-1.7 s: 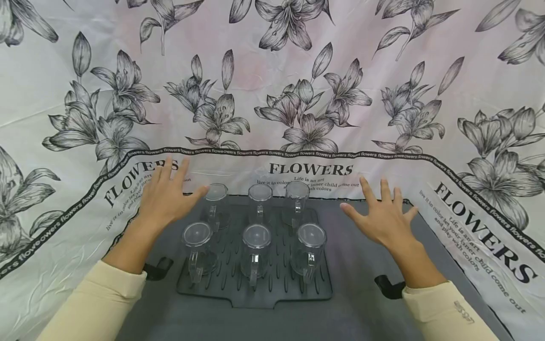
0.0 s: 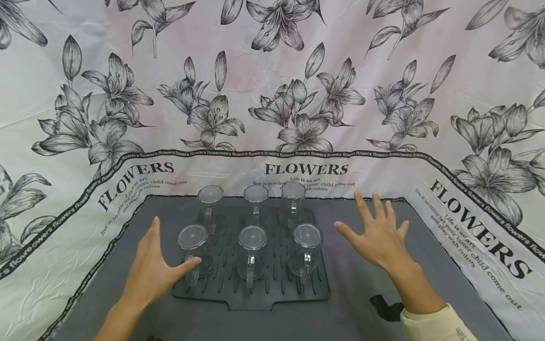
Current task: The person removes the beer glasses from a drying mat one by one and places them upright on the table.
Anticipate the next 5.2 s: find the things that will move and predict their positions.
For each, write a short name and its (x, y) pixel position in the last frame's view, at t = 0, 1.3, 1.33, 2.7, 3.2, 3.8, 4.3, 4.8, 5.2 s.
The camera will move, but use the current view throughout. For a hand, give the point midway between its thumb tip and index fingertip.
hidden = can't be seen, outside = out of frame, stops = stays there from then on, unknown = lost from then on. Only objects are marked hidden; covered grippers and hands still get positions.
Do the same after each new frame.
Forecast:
left hand: (182, 235) (189, 273) (189, 274) unknown

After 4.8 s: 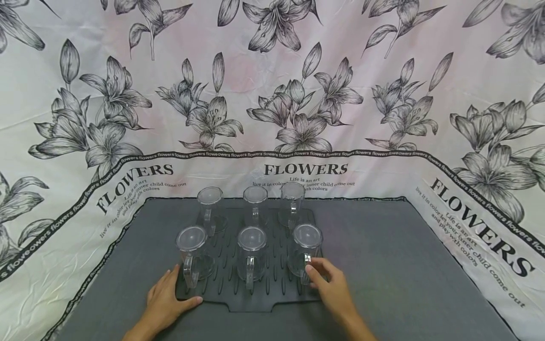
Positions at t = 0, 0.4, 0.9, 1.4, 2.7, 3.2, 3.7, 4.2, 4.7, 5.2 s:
clear beer mug with handle: (305, 251) (304, 250) (306, 248) (314, 236) (328, 232) (325, 234) (320, 234) (314, 234) (312, 234) (307, 228)
right hand: (310, 261) (303, 263) (308, 258) (322, 250) (317, 259) (311, 263) (306, 266) (301, 269) (303, 267) (327, 254)

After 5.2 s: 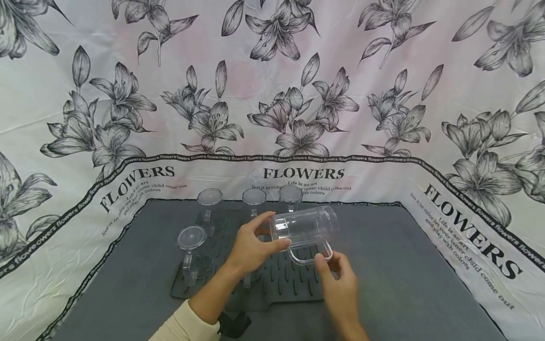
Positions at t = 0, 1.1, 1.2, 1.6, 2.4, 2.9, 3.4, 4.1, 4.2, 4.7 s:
clear beer mug with handle: (304, 227) (303, 224) (303, 224) (304, 222) (327, 207) (336, 202) (338, 199) (340, 201) (340, 202) (337, 206)
left hand: (287, 224) (291, 237) (291, 238) (293, 239) (258, 226) (196, 228) (178, 254) (189, 277) stops
right hand: (322, 253) (322, 242) (318, 242) (313, 244) (331, 228) (339, 221) (343, 217) stops

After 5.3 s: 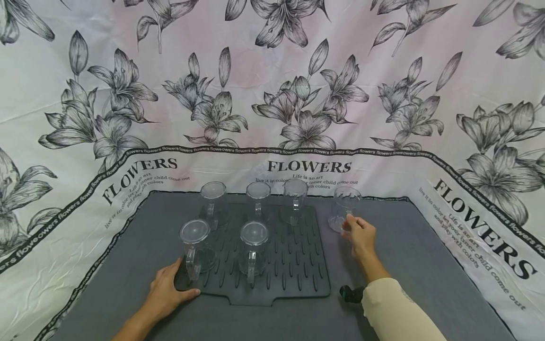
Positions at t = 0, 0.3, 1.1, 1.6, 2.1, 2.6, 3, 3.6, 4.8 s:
right hand: (349, 218) (350, 220) (372, 204) (377, 191) (357, 209) (310, 229) (288, 241) (268, 254) (254, 261)

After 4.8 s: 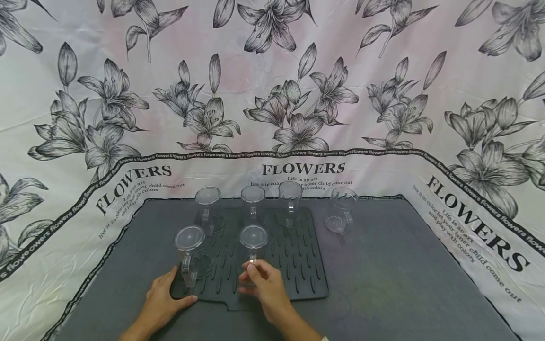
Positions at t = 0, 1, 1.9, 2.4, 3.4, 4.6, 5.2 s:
clear beer mug with handle: (253, 250) (293, 223) (310, 220) (309, 222) (308, 226) (295, 234) (290, 226)
left hand: (192, 279) (192, 280) (191, 281) (190, 282) (213, 234) (276, 229) (270, 224)
right hand: (249, 265) (287, 246) (298, 248) (296, 252) (294, 259) (286, 269) (310, 252)

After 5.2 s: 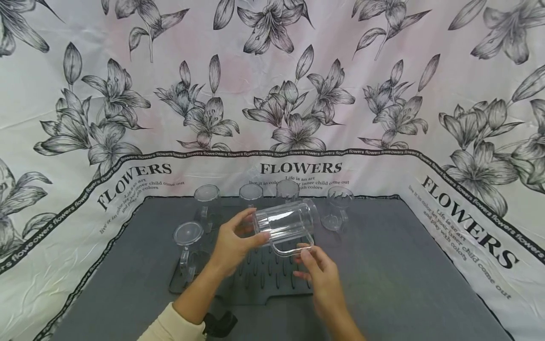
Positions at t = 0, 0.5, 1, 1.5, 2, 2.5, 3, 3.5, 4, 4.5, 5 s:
clear beer mug with handle: (286, 223) (285, 221) (286, 222) (286, 223) (286, 220) (292, 221) (314, 204) (340, 195) (358, 188) (368, 184) (375, 187)
left hand: (266, 220) (270, 228) (278, 234) (278, 239) (282, 238) (283, 238) (257, 223) (183, 219) (174, 254) (183, 274) (188, 274)
right hand: (305, 247) (307, 237) (303, 232) (293, 236) (288, 237) (292, 237) (313, 223) (342, 211) (360, 204) (372, 196) (383, 197)

